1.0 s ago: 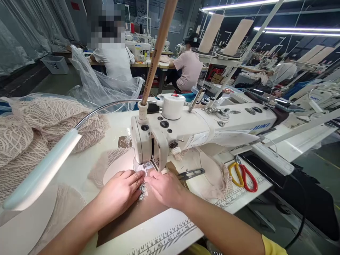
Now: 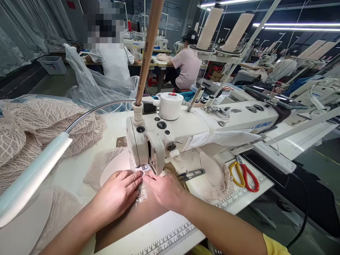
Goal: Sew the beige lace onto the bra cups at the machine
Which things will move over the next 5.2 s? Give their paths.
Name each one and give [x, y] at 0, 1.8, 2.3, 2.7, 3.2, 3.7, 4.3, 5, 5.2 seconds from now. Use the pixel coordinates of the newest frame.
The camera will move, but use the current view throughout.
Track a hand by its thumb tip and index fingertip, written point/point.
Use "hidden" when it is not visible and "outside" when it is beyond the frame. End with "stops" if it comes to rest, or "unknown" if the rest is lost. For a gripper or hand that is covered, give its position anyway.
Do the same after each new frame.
beige bra cup with lace: [113, 169] [96, 161] stops
beige bra cup with lace: [31, 225] outside [132, 217] [137, 211] [141, 213] [136, 208] [131, 211] [125, 205] [126, 204]
left hand: [139, 188]/[144, 179] outside [128, 184]/[133, 171] [133, 172]/[134, 176] [141, 188]/[142, 175] [138, 184]/[141, 174] [141, 187]/[145, 180] [137, 184]/[142, 178] [135, 186]/[145, 180]
right hand: [154, 183]/[148, 182] [154, 181]/[144, 181] [149, 202]/[152, 204] [149, 190]/[149, 184] [148, 187]/[148, 181] [146, 185]/[148, 180] [155, 183]/[152, 186] [154, 181]/[145, 176] [154, 181]/[145, 178]

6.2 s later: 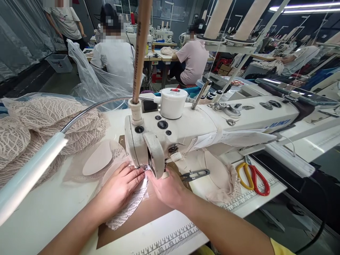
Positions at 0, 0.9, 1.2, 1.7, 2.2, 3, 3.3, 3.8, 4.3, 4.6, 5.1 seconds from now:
beige bra cup with lace: [126, 196] [125, 183] [122, 176] [119, 171] [118, 168] [120, 168] [120, 168] [119, 169] [119, 168] [118, 166] [117, 166]
left hand: [137, 182]/[148, 176] [139, 182]/[140, 174] [136, 193]/[141, 173] [139, 186]/[146, 178] [142, 189]/[143, 177] [136, 185]/[130, 195] [137, 193]/[142, 196] [137, 198]/[144, 198] [137, 198]/[144, 199] [139, 186]/[147, 176] [139, 183]/[145, 176]
right hand: [154, 177]/[148, 173] [155, 176]/[147, 172] [156, 184]/[150, 184] [155, 182]/[149, 181] [156, 180]/[149, 176] [152, 194]/[148, 192] [149, 207]/[148, 199] [149, 208]/[148, 201] [155, 197]/[151, 198] [155, 198]/[152, 197] [156, 193]/[149, 191]

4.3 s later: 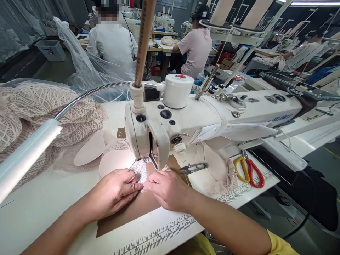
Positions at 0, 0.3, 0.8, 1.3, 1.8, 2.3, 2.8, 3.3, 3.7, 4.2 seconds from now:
beige bra cup with lace: [118, 161] [117, 159] [116, 158] [115, 156] [113, 152] [112, 152] [107, 171] [107, 173] [108, 172] [108, 168]
left hand: [136, 190]/[143, 190] [139, 178]/[146, 169] [139, 175]/[145, 169] [136, 176]/[146, 170] [134, 170]/[141, 170] [134, 169]/[136, 167] [139, 183]/[143, 178] [142, 184]/[148, 173] [144, 182]/[148, 173] [142, 180]/[147, 169]
right hand: [155, 189]/[150, 189] [154, 190]/[151, 189] [155, 185]/[149, 183] [156, 181]/[149, 179] [157, 173]/[145, 164] [155, 172]/[145, 167] [158, 170]/[150, 167] [155, 172]/[147, 168] [154, 174]/[147, 169] [156, 184]/[148, 179]

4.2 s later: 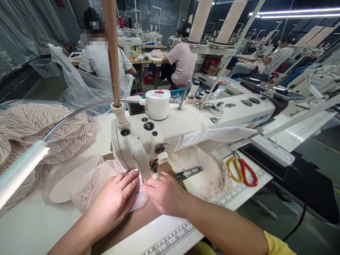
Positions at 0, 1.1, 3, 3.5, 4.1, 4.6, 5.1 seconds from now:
beige bra cup with lace: [101, 182] [102, 179] hidden hidden [133, 230] [125, 244] [124, 242]
black metal thread snips: [189, 173] [189, 173] hidden hidden [147, 188] [145, 193] [148, 189]
left hand: [136, 191]/[142, 179] [130, 189]/[139, 178] unknown

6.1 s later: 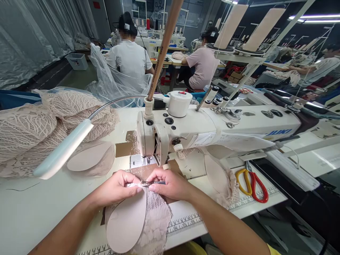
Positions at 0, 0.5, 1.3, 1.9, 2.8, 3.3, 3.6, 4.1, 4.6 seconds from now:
beige bra cup with lace: [132, 220] [133, 221] [143, 218] [141, 218] [141, 215] [139, 216] [138, 218] [138, 218] [138, 220]
black metal thread snips: [152, 183] [146, 181] [153, 180] [157, 176] [154, 180] [152, 178] [151, 182] [148, 185] [147, 184]
left hand: [144, 188]/[137, 197] [146, 188]/[136, 197] [131, 189]/[128, 186] [140, 184]/[138, 189] [137, 183]/[138, 182] [142, 186]/[141, 190] [142, 187]/[145, 190] [142, 189]/[139, 197] [144, 192]/[137, 201]
right hand: [149, 188]/[147, 184] [143, 186]/[142, 181] [143, 187]/[149, 189] [151, 182]/[147, 175] [149, 186]/[146, 177] [148, 182]/[144, 177] [147, 188]/[143, 182] [143, 190]/[140, 185] [142, 188]/[140, 186]

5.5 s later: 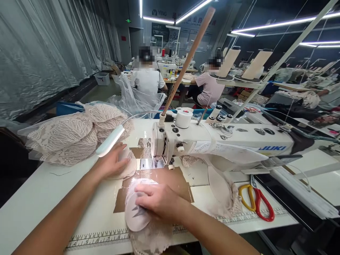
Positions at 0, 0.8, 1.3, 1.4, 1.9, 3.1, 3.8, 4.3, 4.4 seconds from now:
beige bra cup with lace: [122, 164] [130, 201] [132, 203] [132, 205] [135, 205] [130, 203] [132, 204] [138, 202] [136, 202]
beige bra cup with lace: [142, 211] [174, 223] stops
black metal thread snips: [138, 208] [153, 174] [153, 170] [153, 171] [152, 180] [151, 173] [149, 178] [155, 177] [154, 178]
left hand: [130, 161]/[127, 148] [140, 176]/[141, 177] [147, 180]/[142, 184] [147, 181]/[142, 186] [149, 183]/[138, 187] [145, 179]/[143, 184] [147, 182]/[142, 188] [144, 182]/[138, 185] [143, 180]/[137, 183]
right hand: [148, 205]/[142, 206] [148, 181]/[149, 179] [153, 172]/[150, 174] [155, 172]/[151, 174] [149, 183]/[149, 181] [149, 175]/[147, 175] [146, 181]/[148, 182] stops

